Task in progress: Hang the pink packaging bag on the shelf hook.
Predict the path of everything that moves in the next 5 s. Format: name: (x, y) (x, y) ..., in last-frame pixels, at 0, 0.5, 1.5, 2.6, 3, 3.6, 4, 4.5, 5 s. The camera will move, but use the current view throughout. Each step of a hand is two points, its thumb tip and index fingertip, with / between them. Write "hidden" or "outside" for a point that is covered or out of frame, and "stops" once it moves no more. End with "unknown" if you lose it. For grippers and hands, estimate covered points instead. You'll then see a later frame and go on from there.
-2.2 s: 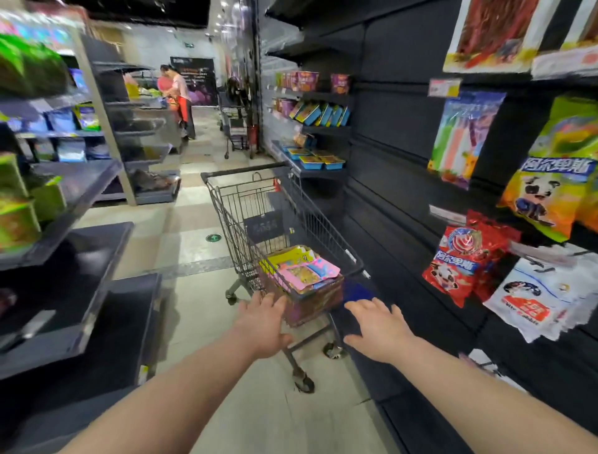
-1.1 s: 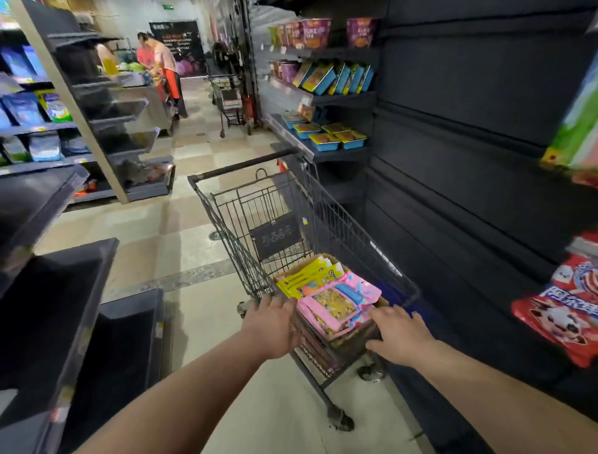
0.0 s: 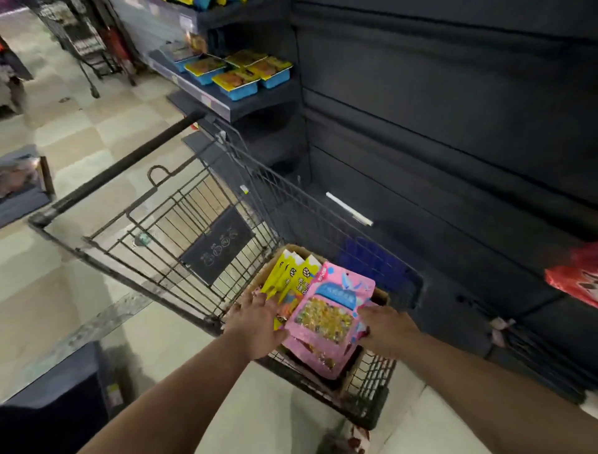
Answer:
pink fruit candy bag: (330, 309) (330, 309) (332, 307) (363, 322) (363, 299) (435, 327) outside hidden hidden
pink fruit candy bag: (318, 353) (318, 353) (309, 351) (316, 315) (311, 286) (365, 272) (471, 357) outside hidden
left hand: (290, 328)/(276, 289) (305, 316)/(299, 285) (302, 309)/(305, 291) (316, 310)/(312, 306) (312, 280)/(313, 280) (365, 266)/(368, 262) (471, 349)/(480, 344) outside unknown
right hand: (357, 338)/(357, 315) (358, 334)/(364, 307) (338, 319)/(342, 326) (367, 336)/(375, 339) (374, 317)/(381, 314) (444, 356)/(455, 365) outside unknown

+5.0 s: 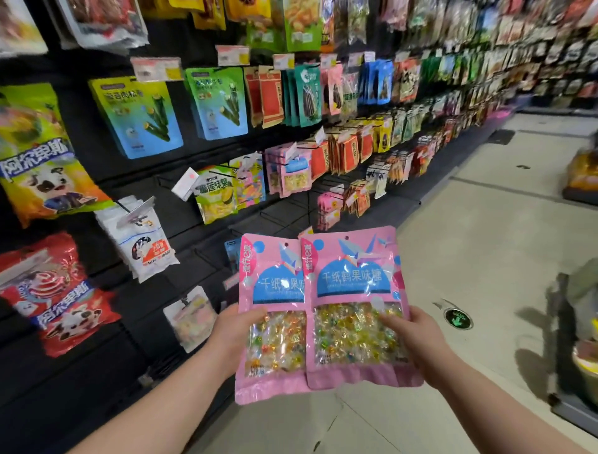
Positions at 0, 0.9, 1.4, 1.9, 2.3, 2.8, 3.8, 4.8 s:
pink fruit candy bag: (357, 308) (393, 222) (408, 195) (405, 187) (379, 182) (348, 174) (339, 170) (313, 169)
pink fruit candy bag: (275, 318) (337, 221) (364, 200) (378, 190) (355, 187) (328, 185) (323, 187) (323, 186)
left hand: (271, 311)/(273, 306) (334, 221)/(336, 219) (361, 201)/(360, 199) (372, 193)/(369, 192) (348, 191)/(345, 190) (320, 192)/(316, 191) (314, 197)/(308, 199) (314, 196)/(308, 196)
right hand: (378, 318)/(381, 312) (407, 223)/(408, 223) (423, 195)/(423, 193) (418, 182)/(417, 184) (388, 176)/(388, 180) (356, 168)/(355, 170) (347, 165)/(346, 167) (321, 166)/(322, 170)

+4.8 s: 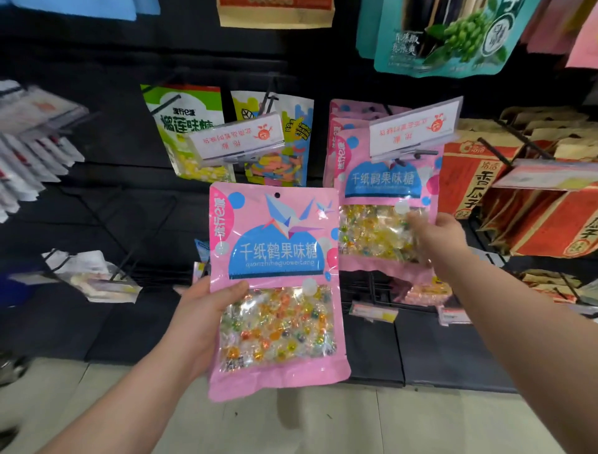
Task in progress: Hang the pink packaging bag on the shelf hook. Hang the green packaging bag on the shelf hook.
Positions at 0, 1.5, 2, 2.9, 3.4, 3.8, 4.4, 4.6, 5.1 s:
pink fruit candy bag: (278, 288) (384, 267) (375, 229) (364, 196) (362, 190) (362, 190) (362, 190) hidden hidden
left hand: (250, 287)/(251, 273) (360, 250)/(356, 241) (356, 218)/(352, 210) (348, 207)/(330, 197) (340, 252)/(323, 198) (273, 308)/(236, 239) outside outside unknown
right hand: (408, 211)/(411, 219) (433, 270)/(431, 261) (412, 227)/(413, 225) (397, 219)/(407, 212) (388, 251)/(391, 211) (327, 296)/(313, 239) outside outside outside

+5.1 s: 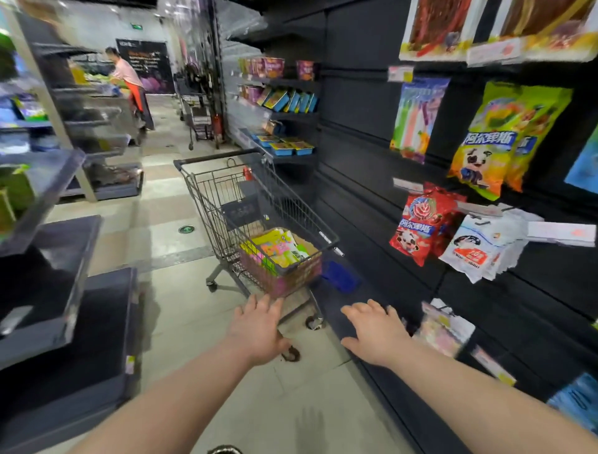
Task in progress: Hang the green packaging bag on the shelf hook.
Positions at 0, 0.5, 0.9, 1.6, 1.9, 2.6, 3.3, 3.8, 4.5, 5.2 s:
green durian candy bag: (293, 254) (293, 254) (293, 254) (293, 254) (293, 254) (293, 254) (293, 254) (291, 253) (272, 235) (270, 231)
left hand: (291, 336)/(280, 292) (273, 263)/(263, 237) (269, 249)/(258, 228) (251, 225)/(250, 211) (263, 230)/(266, 218) (279, 237)/(284, 229) (285, 256)/(284, 253) (287, 256)/(287, 258) (264, 240)/(267, 239) (265, 233)/(267, 238)
right hand: (342, 334)/(341, 302) (311, 259)/(308, 242) (301, 246)/(300, 234) (280, 231)/(286, 226) (288, 236)/(295, 231) (297, 239)/(303, 239) (292, 259)/(300, 258) (292, 259)/(298, 261) (283, 262)/(294, 268) (284, 263)/(296, 276)

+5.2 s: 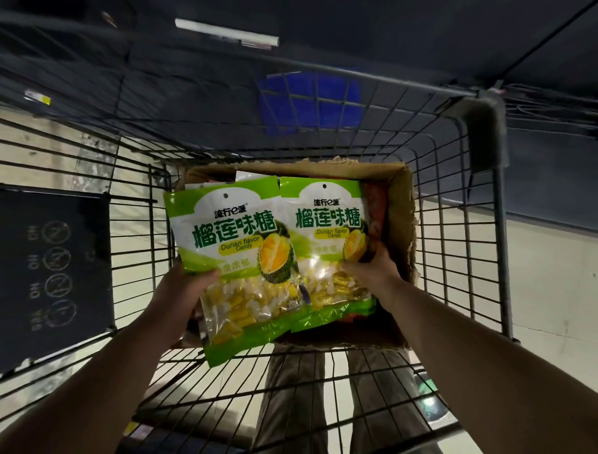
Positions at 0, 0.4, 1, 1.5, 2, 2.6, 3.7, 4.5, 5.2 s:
green durian candy bag: (239, 266) (240, 266) (243, 266) (248, 272) (244, 267) (378, 233) hidden hidden hidden
green durian candy bag: (329, 251) (327, 251) (321, 250) (332, 253) (386, 260) outside hidden hidden hidden
left hand: (223, 270)/(224, 254) (222, 273)/(228, 256) (231, 282)/(230, 260) (238, 288)/(228, 264) (232, 284)/(220, 256) (369, 265)/(339, 195) unknown
right hand: (337, 264)/(366, 245) (336, 263)/(345, 257) (321, 260)/(343, 250) (329, 258)/(343, 244) (385, 265)/(406, 242) outside unknown

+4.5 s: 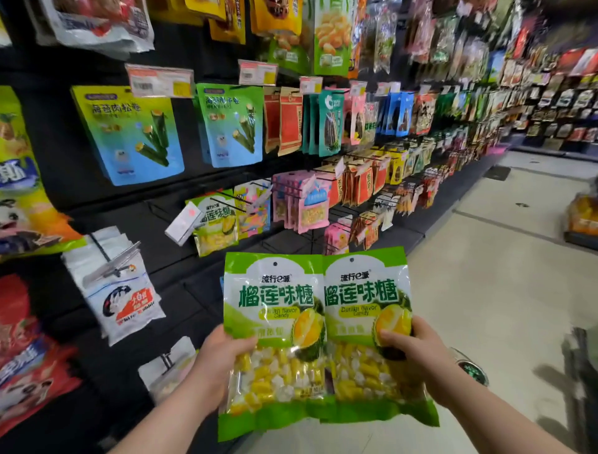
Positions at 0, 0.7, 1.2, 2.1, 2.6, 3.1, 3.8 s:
green durian candy bag: (275, 342) (273, 295) (293, 288) (267, 288) (266, 284) (260, 277) (275, 264)
green durian candy bag: (376, 335) (343, 255) (339, 237) (297, 234) (288, 236) (264, 232) (254, 204)
left hand: (258, 343)/(257, 324) (262, 296)/(255, 287) (295, 290)/(273, 285) (261, 295)/(250, 290) (262, 288)/(248, 286) (262, 282)/(245, 281) (273, 271)/(261, 267)
right hand: (379, 336)/(383, 322) (339, 263)/(338, 260) (327, 244)/(325, 243) (290, 238)/(288, 239) (280, 238)/(279, 240) (260, 235)/(258, 236) (292, 254)/(287, 258)

